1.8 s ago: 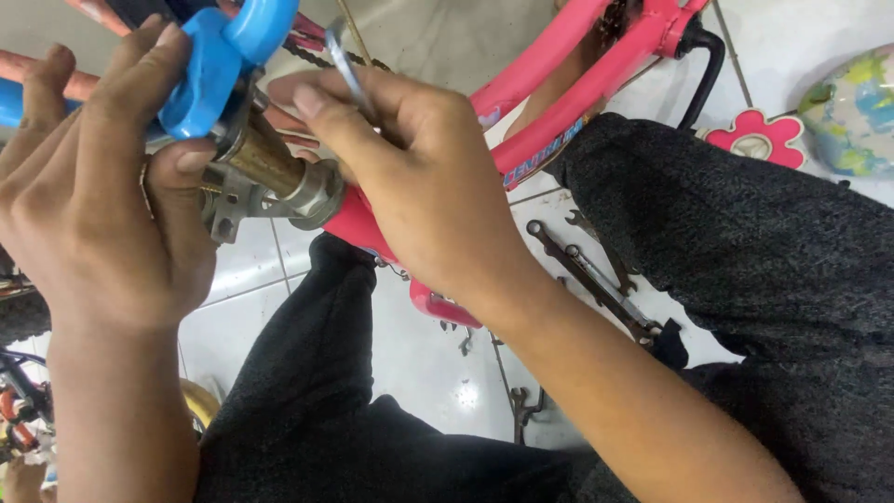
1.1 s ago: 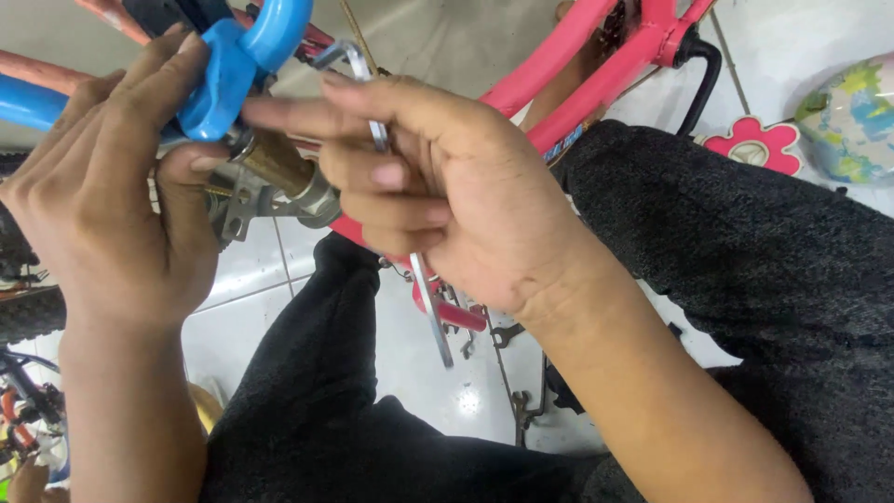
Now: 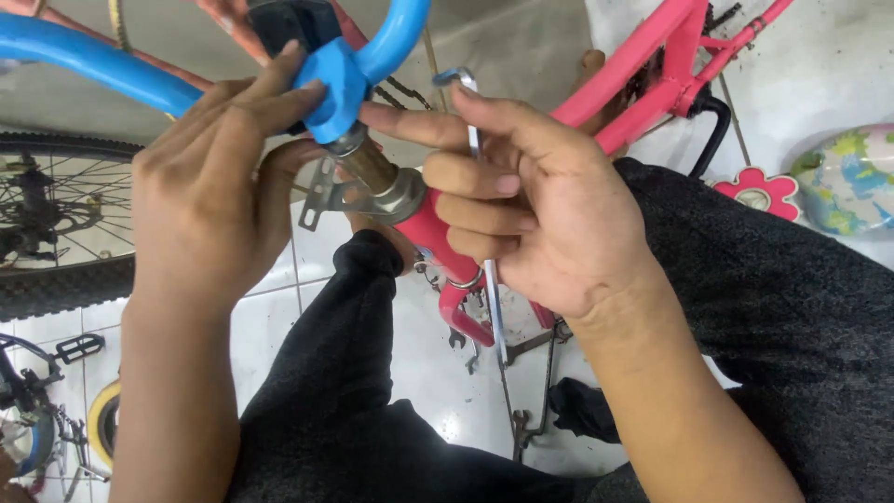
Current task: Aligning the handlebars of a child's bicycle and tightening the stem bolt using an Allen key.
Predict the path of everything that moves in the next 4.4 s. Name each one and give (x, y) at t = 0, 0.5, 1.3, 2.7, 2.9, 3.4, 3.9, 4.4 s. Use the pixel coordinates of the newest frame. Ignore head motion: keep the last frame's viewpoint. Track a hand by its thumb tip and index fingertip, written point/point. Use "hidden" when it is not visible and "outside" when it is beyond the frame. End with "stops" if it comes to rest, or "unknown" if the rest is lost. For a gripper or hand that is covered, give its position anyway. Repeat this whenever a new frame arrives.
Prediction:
silver Allen key: (483, 217) (486, 203) (451, 123) (459, 115) (456, 125) (463, 86) (626, 147) (604, 64)
blue bicycle handlebar with stem: (332, 87) (336, 95) (342, 83) (372, 99) (375, 100) (353, 93) (358, 101) (356, 118)
left hand: (324, 124)/(301, 101) (318, 123)/(306, 83) (306, 118)/(306, 75) (393, 122)/(292, 60) (392, 121)/(293, 59) (360, 82)/(323, 26) (352, 85)/(316, 37) (339, 106)/(318, 54)
right hand: (474, 98)/(376, 116) (480, 90)/(383, 99) (408, 140)/(394, 112) (425, 154)/(424, 181) (425, 153)/(443, 186) (466, 110)/(436, 132) (442, 170)/(425, 172) (434, 185)/(423, 178)

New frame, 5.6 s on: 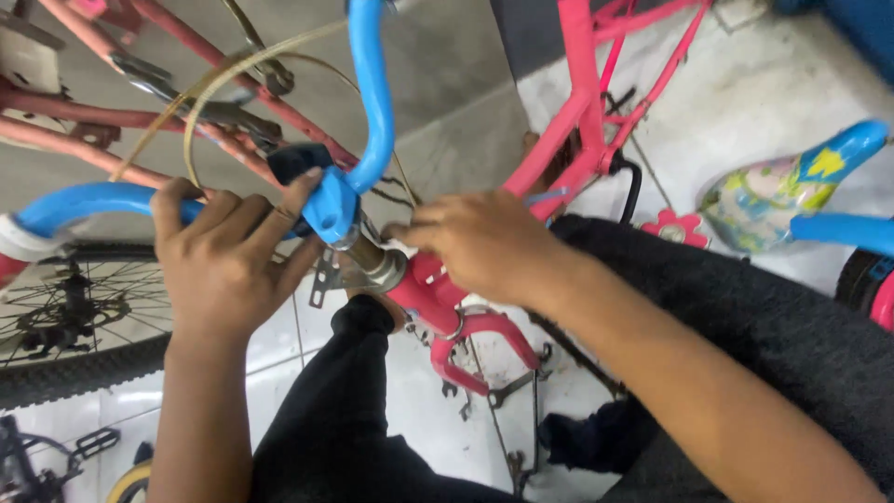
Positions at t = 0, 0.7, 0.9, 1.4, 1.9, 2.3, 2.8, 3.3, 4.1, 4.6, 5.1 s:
silver Allen key: (538, 198) (540, 205) (548, 205) (543, 185) (531, 186) (428, 191) (421, 192) stops
blue bicycle handlebar with stem: (332, 200) (337, 201) (329, 198) (310, 184) (318, 193) (315, 190) (323, 189) (325, 188) (320, 189) (324, 190) (329, 195)
left hand: (323, 210)/(309, 166) (338, 199)/(321, 165) (332, 202)/(314, 165) (304, 212)/(304, 157) (308, 237)/(298, 164) (311, 236)/(295, 160) (322, 234)/(307, 158) (320, 235)/(310, 159) (321, 235)/(300, 158) (333, 231)/(305, 162) (345, 224)/(302, 163)
right hand: (450, 243)/(399, 231) (449, 230)/(410, 232) (447, 246)/(433, 263) (440, 219)/(426, 228) (430, 211)/(426, 227) (401, 216)/(397, 216) (391, 221)/(391, 207) (386, 222)/(386, 210) (399, 213)/(403, 247) (399, 207)/(399, 243) (393, 223)/(379, 225)

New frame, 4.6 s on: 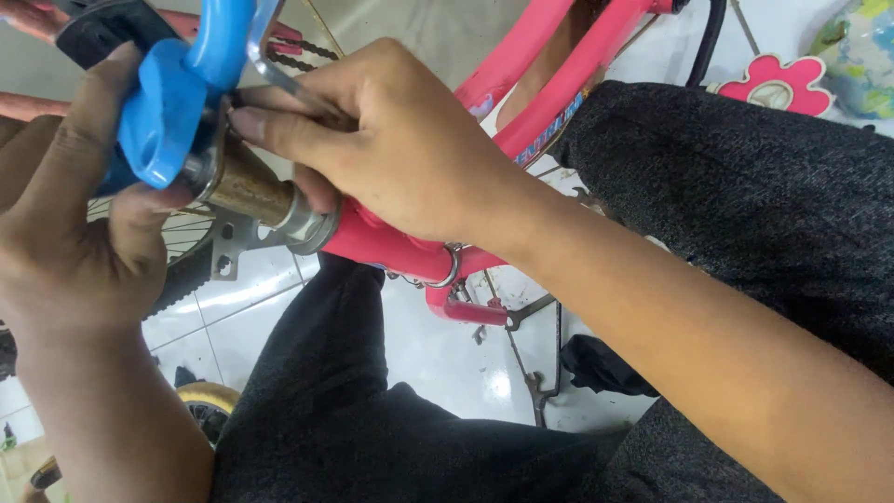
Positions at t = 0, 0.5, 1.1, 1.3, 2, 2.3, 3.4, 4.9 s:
silver Allen key: (293, 87) (288, 85) (310, 94) (337, 91) (336, 100) (305, 102) stops
blue bicycle handlebar with stem: (163, 108) (185, 113) (198, 118) (203, 120) (195, 119) (165, 108) (166, 110) (208, 113)
left hand: (198, 176)/(112, 60) (220, 160)/(126, 63) (252, 182)/(147, 63) (259, 185)/(153, 64) (227, 169)/(143, 68) (150, 204)/(115, 57) (185, 190)/(110, 57) (240, 159)/(159, 63)
right hand: (247, 125)/(287, 187) (252, 156)/(248, 160) (263, 168)/(257, 154) (280, 173)/(271, 130) (275, 172)/(269, 146) (265, 158)/(282, 178) (259, 159)/(239, 132) (275, 146)/(267, 133)

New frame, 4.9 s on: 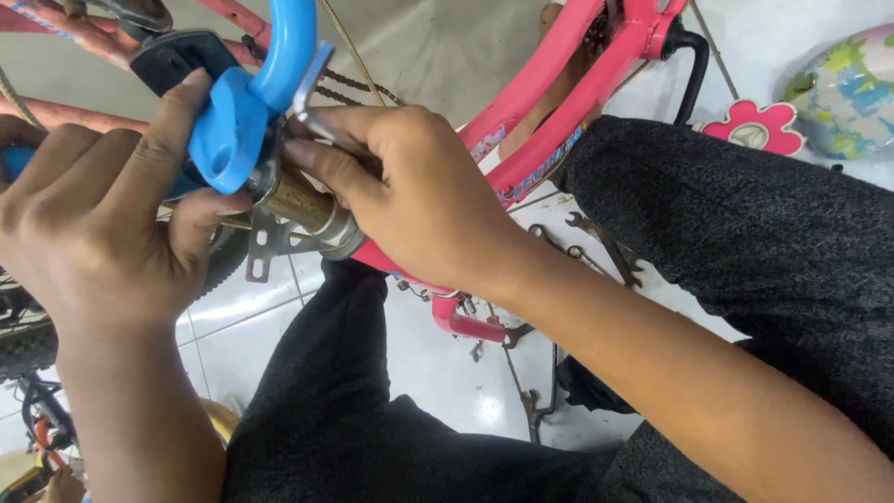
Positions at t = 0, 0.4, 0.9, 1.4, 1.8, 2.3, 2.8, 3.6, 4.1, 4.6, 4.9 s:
silver Allen key: (319, 123) (354, 119) (333, 116) (336, 120) (367, 119) (364, 122) (342, 126) (349, 131) (369, 122) (353, 116) (364, 134)
blue bicycle handlebar with stem: (229, 126) (240, 130) (245, 135) (251, 131) (253, 133) (260, 126) (256, 123) (256, 132) (253, 133) (238, 137) (243, 148)
left hand: (257, 169)/(185, 79) (274, 180)/(198, 82) (323, 207)/(210, 88) (332, 208)/(220, 86) (328, 202)/(220, 76) (336, 214)/(239, 81) (367, 192)/(270, 73) (359, 184)/(280, 79) (358, 184)/(282, 86) (355, 194)/(264, 79) (354, 203)/(273, 97)
right hand: (297, 158)/(287, 146) (305, 174)/(291, 155) (301, 143)/(311, 180) (308, 167)/(291, 150) (310, 178)/(303, 156) (316, 169)/(300, 144) (323, 157)/(313, 166) (322, 159)/(303, 166) (321, 172)/(311, 160) (326, 146)/(319, 138) (326, 191)/(321, 167)

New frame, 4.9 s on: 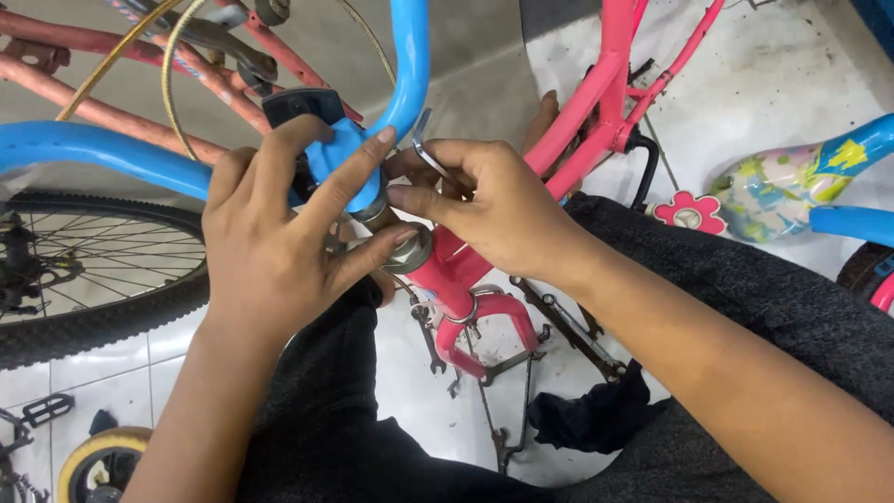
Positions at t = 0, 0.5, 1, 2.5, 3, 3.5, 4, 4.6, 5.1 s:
silver Allen key: (434, 163) (608, 239) (599, 228) (402, 169) (429, 127) (430, 129) (442, 133) (440, 142) (458, 163)
blue bicycle handlebar with stem: (344, 161) (334, 170) (333, 170) (338, 173) (341, 171) (345, 168) (353, 155) (360, 166) (357, 175)
left hand: (416, 215)/(381, 126) (433, 255)/(375, 135) (427, 253)/(373, 136) (418, 232)/(361, 143) (420, 232)/(362, 141) (422, 229)/(364, 141) (427, 222)/(373, 125) (432, 229)/(378, 129) (437, 232)/(374, 131)
right hand: (399, 202)/(391, 185) (459, 237)/(430, 192) (431, 238)/(434, 219) (422, 201)/(405, 195) (401, 212)/(380, 205) (402, 218)/(399, 207) (417, 209)/(406, 204) (420, 215)/(418, 209) (450, 170)/(445, 180)

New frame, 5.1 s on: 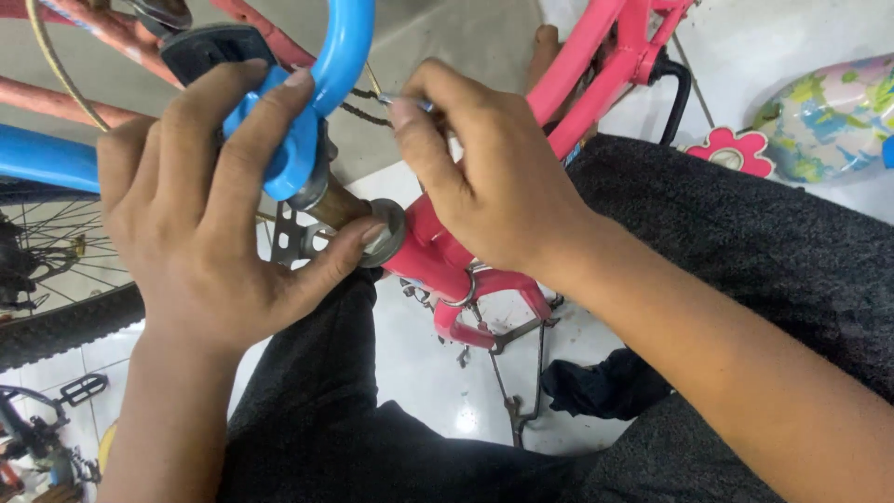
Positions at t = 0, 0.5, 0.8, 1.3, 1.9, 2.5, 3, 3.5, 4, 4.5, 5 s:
silver Allen key: (412, 106) (414, 131) (410, 137) (429, 164) (430, 149) (429, 165) (425, 200) (479, 244) (472, 241) (435, 245) hidden
blue bicycle handlebar with stem: (279, 133) (260, 135) (275, 133) (278, 130) (274, 135) (280, 136) (279, 138) (278, 131) (242, 128) (190, 140) (190, 140)
small silver bolt: hidden hidden hidden hidden hidden hidden (349, 157) (383, 207) (362, 191) (342, 238) (350, 242)
left hand: (397, 200)/(294, 69) (389, 213)/(207, 60) (303, 234)/(243, 76) (308, 200)/(261, 73) (305, 201)/(259, 71) (312, 201)/(262, 74) (305, 195)/(263, 76) (285, 178)/(237, 77) (268, 179)/(185, 75) (238, 230)/(201, 262) (268, 199)/(308, 161)
right hand: (400, 115)/(400, 130) (352, 164)/(354, 141) (348, 166)/(333, 134) (348, 173)/(329, 138) (342, 174)/(324, 141) (347, 180)/(330, 143) (378, 166)/(355, 140) (386, 232)/(363, 182) (374, 233)/(356, 198) (371, 270)/(337, 232) (363, 271)/(340, 242)

